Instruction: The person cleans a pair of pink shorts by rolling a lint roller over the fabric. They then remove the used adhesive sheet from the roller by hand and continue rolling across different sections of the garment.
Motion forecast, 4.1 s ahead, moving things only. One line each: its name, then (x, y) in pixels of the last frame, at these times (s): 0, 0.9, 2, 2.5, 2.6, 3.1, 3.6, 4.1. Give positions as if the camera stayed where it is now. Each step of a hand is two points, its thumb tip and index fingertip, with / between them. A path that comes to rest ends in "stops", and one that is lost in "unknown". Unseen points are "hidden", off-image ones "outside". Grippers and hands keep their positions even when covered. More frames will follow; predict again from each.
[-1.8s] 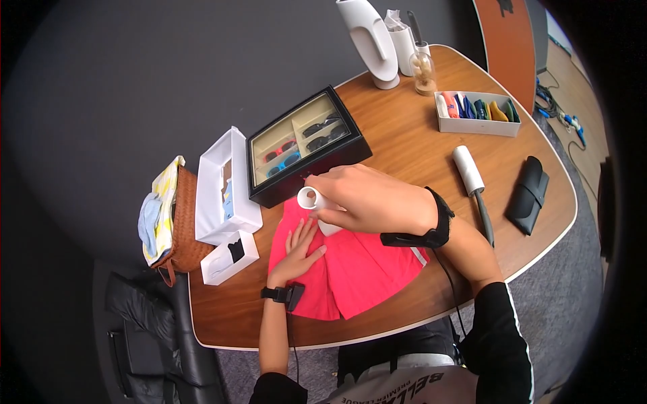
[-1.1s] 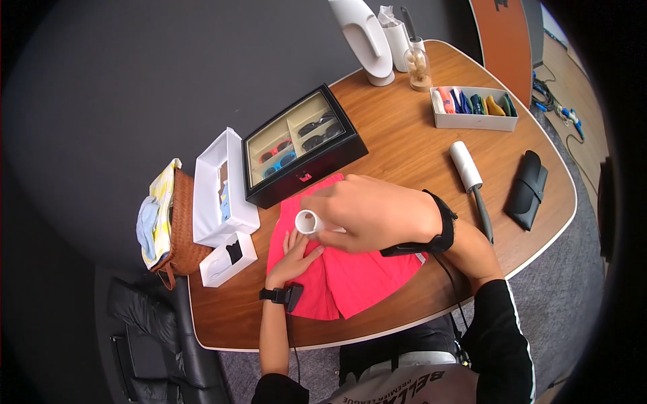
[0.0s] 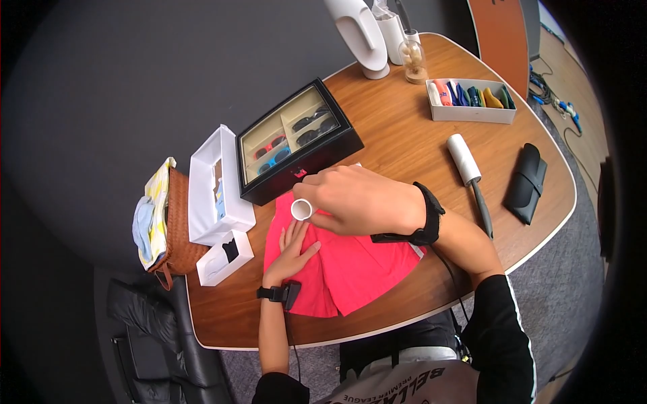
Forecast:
large white lint roller with white handle: (308, 206) (316, 246) (301, 233) (306, 247) (305, 247) (301, 241) stops
left hand: (319, 246)/(307, 220) (312, 255)/(312, 243) stops
right hand: (318, 216)/(311, 200) (324, 256)/(324, 243) (311, 244)/(311, 228) (317, 256)/(313, 237) (314, 255)/(311, 239) stops

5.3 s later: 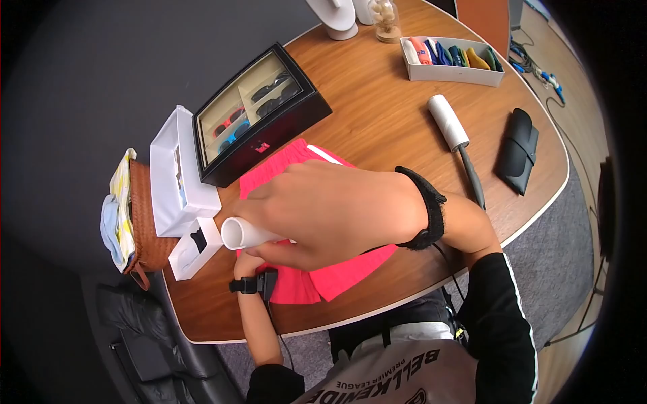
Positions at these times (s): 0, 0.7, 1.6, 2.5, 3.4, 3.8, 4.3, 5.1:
large white lint roller with white handle: (256, 233) (254, 234) (248, 219) (255, 233) (248, 255) (247, 260) (245, 232) (271, 220)
right hand: (269, 246)/(259, 225) (270, 244)/(254, 223) (269, 231)/(257, 205) (270, 239)/(263, 213) (271, 265)/(265, 234) (265, 276)/(271, 245) (261, 245)/(251, 221) (283, 231)/(268, 212)

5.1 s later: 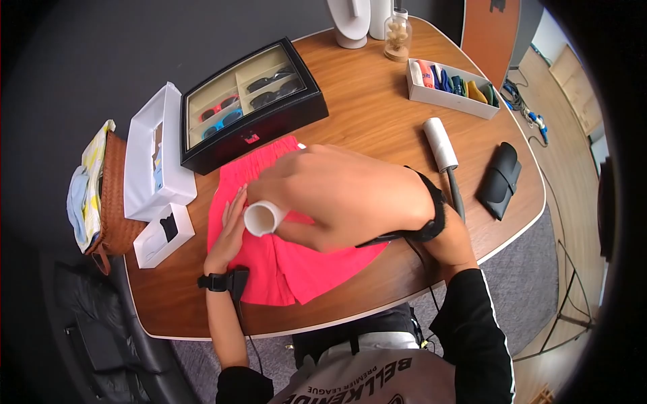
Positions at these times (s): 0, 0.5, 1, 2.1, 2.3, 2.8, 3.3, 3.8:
large white lint roller with white handle: (273, 213) (279, 253) (264, 226) (256, 229) (258, 238) (263, 261) (266, 273) (252, 257)
left hand: (245, 215)/(246, 192) (252, 215)/(250, 189) (247, 222)/(248, 208) (240, 220)/(237, 205) (254, 226)/(246, 194) (263, 228)/(253, 191) (261, 220)/(257, 194) (271, 239)/(258, 196)
right hand: (286, 225)/(270, 204) (284, 275)/(285, 250) (265, 243)/(260, 218) (274, 234)/(250, 211) (279, 240)/(260, 219) (283, 264)/(261, 243) (287, 275)/(264, 252) (270, 264)/(246, 244)

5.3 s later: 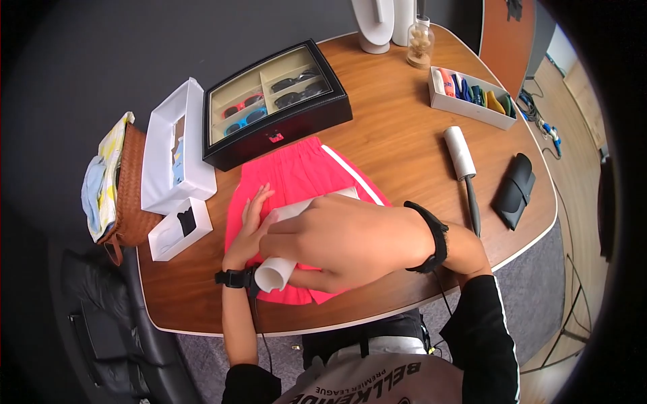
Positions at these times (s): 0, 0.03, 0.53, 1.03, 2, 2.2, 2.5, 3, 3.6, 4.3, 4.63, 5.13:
large white lint roller with white handle: (281, 266) (282, 270) (272, 253) (275, 224) (275, 245) (265, 236) (290, 176) (318, 252) (341, 306) (321, 199) (326, 184) (339, 267)
left hand: (281, 221)/(273, 191) (280, 219)/(275, 193) (286, 227)/(281, 195) (282, 226)/(271, 192) (242, 200)/(261, 184) (230, 222)/(241, 206) (237, 201)/(252, 185) (243, 201)/(258, 182) (251, 203)/(259, 186) (257, 206)/(264, 187) stops
right hand: (293, 270)/(283, 252) (293, 274)/(284, 256) (287, 264)/(280, 241) (291, 232)/(274, 217) (287, 261)/(277, 240) (294, 239)/(279, 220) (299, 217)/(283, 201) (319, 318)/(299, 299) (354, 331)/(332, 309) (321, 220)/(307, 206) (325, 208)/(311, 197) (338, 317)/(324, 301)

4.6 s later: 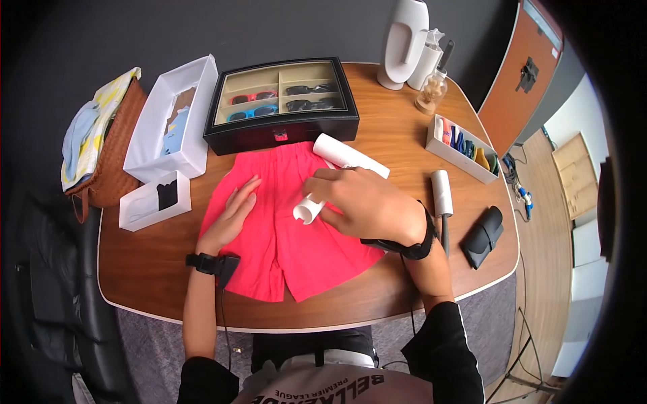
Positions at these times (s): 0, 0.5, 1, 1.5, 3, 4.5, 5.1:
large white lint roller with white handle: (321, 192) (326, 269) (328, 310) (295, 222) (287, 233) stops
left hand: (251, 197)/(260, 181) (252, 199)/(262, 183) (253, 199)/(261, 183) (232, 187)/(236, 169) (239, 190)/(245, 174) (240, 191)/(248, 176) (241, 193)/(250, 178)
right hand: (326, 211)/(316, 198) (333, 310)/(321, 294) (342, 338)/(327, 317) (307, 272)/(273, 252) outside (361, 387)/(353, 400) (373, 338)/(366, 348)

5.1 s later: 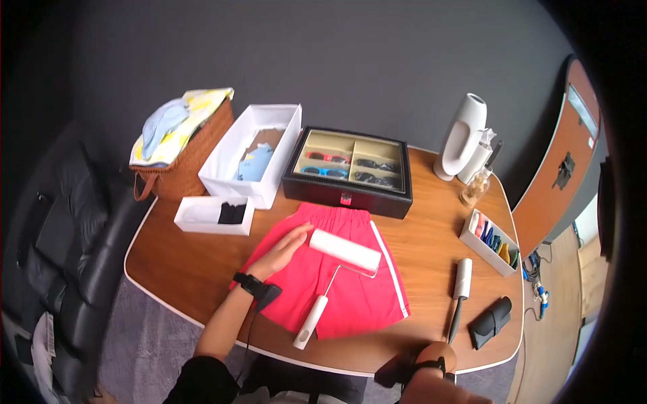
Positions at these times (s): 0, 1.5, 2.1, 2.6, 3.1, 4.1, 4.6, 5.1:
large white lint roller with white handle: (333, 279) (317, 275) (310, 274) (341, 240) (289, 285) (319, 237) (283, 272) (271, 284)
left hand: (303, 236)/(312, 226) (290, 308)/(283, 299) (284, 307)/(270, 305) (318, 270)/(304, 268) (263, 318)/(252, 316) (289, 274)/(288, 255) (248, 317)/(249, 305) (237, 325)/(235, 318)
right hand: (393, 360)/(387, 364) (382, 253)/(377, 253) stops

